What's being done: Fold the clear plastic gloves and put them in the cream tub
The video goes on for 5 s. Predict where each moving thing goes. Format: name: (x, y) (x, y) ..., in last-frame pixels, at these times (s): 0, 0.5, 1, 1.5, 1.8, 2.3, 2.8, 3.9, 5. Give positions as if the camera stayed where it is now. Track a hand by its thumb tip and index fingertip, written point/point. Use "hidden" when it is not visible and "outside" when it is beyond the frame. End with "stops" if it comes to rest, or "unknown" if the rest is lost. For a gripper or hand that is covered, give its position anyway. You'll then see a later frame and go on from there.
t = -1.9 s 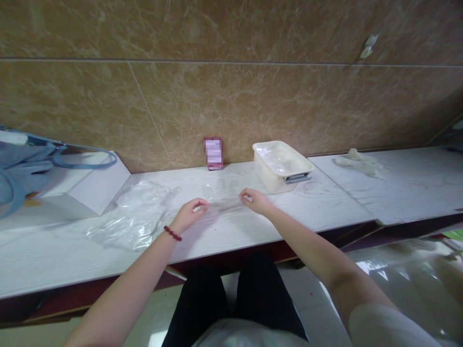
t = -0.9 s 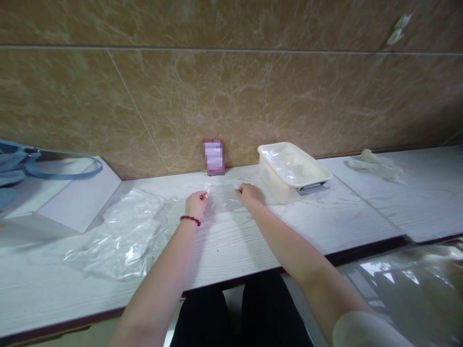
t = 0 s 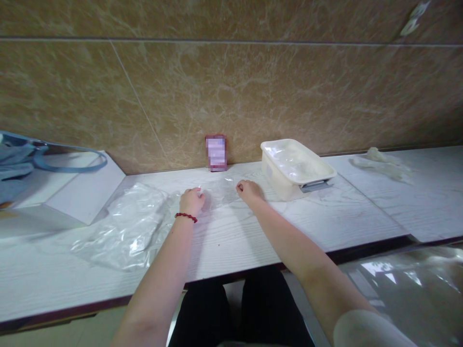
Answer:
clear plastic glove: (220, 194) (228, 192) (228, 191) (221, 193) (222, 200) (222, 198) (224, 195) (228, 184) (287, 146)
left hand: (203, 194)/(200, 189) (230, 203)/(224, 191) (230, 202)/(225, 188) (216, 187)/(223, 186) (213, 189)/(222, 185) (212, 196)/(218, 185) (205, 189)/(208, 186) (220, 191)/(215, 178) (273, 152)/(273, 148)
right hand: (239, 188)/(238, 188) (243, 196)/(237, 190) (236, 191)/(233, 191) (234, 189)/(234, 175) (233, 191)/(230, 194) (232, 193)/(230, 191) (238, 189)/(238, 186) (234, 184)/(236, 185) (293, 150)/(297, 146)

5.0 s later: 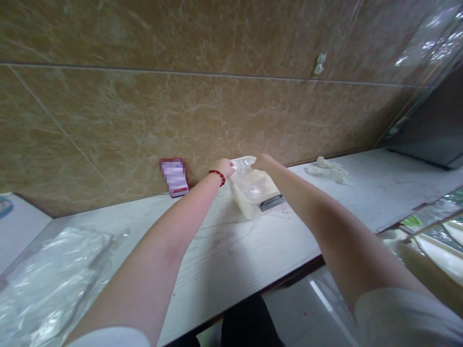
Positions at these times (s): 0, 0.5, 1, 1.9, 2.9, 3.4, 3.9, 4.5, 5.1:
clear plastic glove: hidden hidden hidden (22, 314) (14, 326) (45, 339) outside (96, 331) (153, 184)
left hand: (232, 172)/(234, 167) (233, 178)/(229, 171) (209, 170)/(208, 172) outside outside outside outside outside/(63, 335) (117, 183)/(116, 186)

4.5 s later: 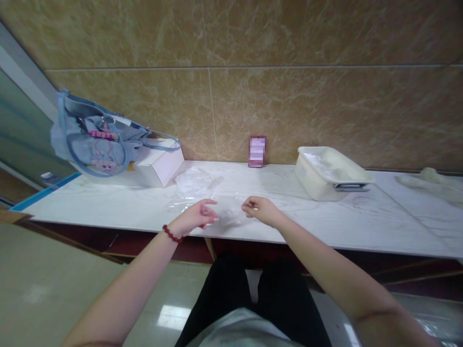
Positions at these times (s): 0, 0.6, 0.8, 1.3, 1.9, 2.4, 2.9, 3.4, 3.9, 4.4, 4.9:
clear plastic glove: (227, 211) (255, 148) (259, 151) (255, 191) (252, 195) (256, 197) stops
left hand: (218, 219)/(217, 204) (244, 140)/(243, 142) (247, 144)/(246, 145) (244, 202)/(246, 200) (227, 178)/(224, 176) (233, 176)/(233, 177) (235, 176)/(237, 177) (238, 177)/(240, 176) (241, 201)/(242, 193) (239, 205)/(240, 191) (236, 208)/(238, 191)
right hand: (243, 208)/(243, 209) (269, 141)/(268, 141) (274, 147)/(272, 147) (268, 203)/(261, 200) (267, 204)/(259, 200) (248, 199)/(243, 197) (247, 198)/(243, 193) (257, 192)/(247, 192) (261, 192)/(254, 195) (259, 190)/(255, 190) (257, 197)/(254, 190)

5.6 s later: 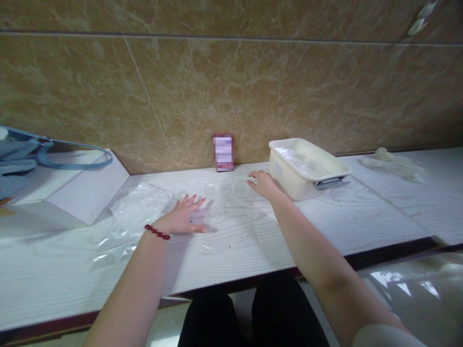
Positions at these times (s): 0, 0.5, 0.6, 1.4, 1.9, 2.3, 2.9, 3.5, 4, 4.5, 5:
left hand: (204, 230)/(205, 200) (211, 206)/(211, 195) (212, 205)/(212, 196) (246, 185)/(243, 187) (235, 195)/(234, 186) (235, 196)/(237, 193) (231, 196)/(232, 191) (227, 194)/(230, 190) (232, 206)/(229, 198) (200, 211)/(202, 203) (195, 252)/(208, 245)
right hand: (247, 183)/(248, 179) (256, 191)/(259, 188) (256, 191)/(258, 189) (245, 190)/(245, 185) (250, 191)/(248, 191) (250, 199)/(245, 195) (249, 206)/(244, 199) (250, 204)/(244, 200) (251, 206)/(246, 199) (253, 203)/(246, 196) (264, 224)/(257, 220)

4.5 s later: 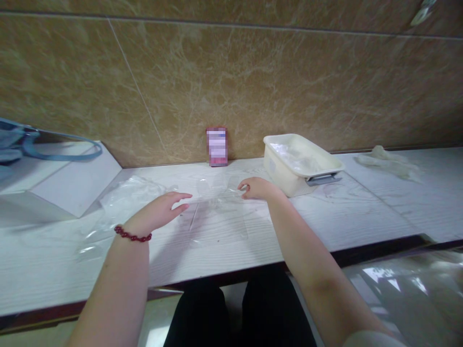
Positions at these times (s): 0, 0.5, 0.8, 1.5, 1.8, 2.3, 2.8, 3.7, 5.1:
clear plastic glove: (220, 206) (221, 207) (220, 208) (218, 201) (220, 193) (219, 186) stops
left hand: (189, 205)/(192, 197) (182, 245)/(196, 239) (185, 245)/(196, 241) (193, 213)/(193, 214) (200, 199)/(198, 189) (203, 181)/(202, 186) (203, 181)/(201, 176) (203, 181)/(204, 178) (216, 191)/(215, 181)
right hand: (244, 198)/(238, 191) (253, 218)/(247, 215) (251, 239)/(245, 233) (241, 224)/(238, 214) (241, 197)/(241, 198) (236, 179)/(239, 183) (235, 178)/(238, 181) (235, 177)/(237, 178) (221, 188)/(225, 176)

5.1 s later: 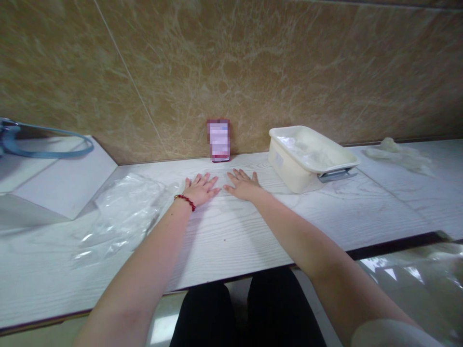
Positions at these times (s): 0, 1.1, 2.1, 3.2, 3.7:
clear plastic glove: (221, 183) (231, 182) (234, 185) (221, 194) (219, 189)
left hand: (219, 189)/(217, 178) (219, 196)/(218, 181) (231, 191)/(231, 186) (214, 183)/(221, 182) (210, 183)/(216, 180)

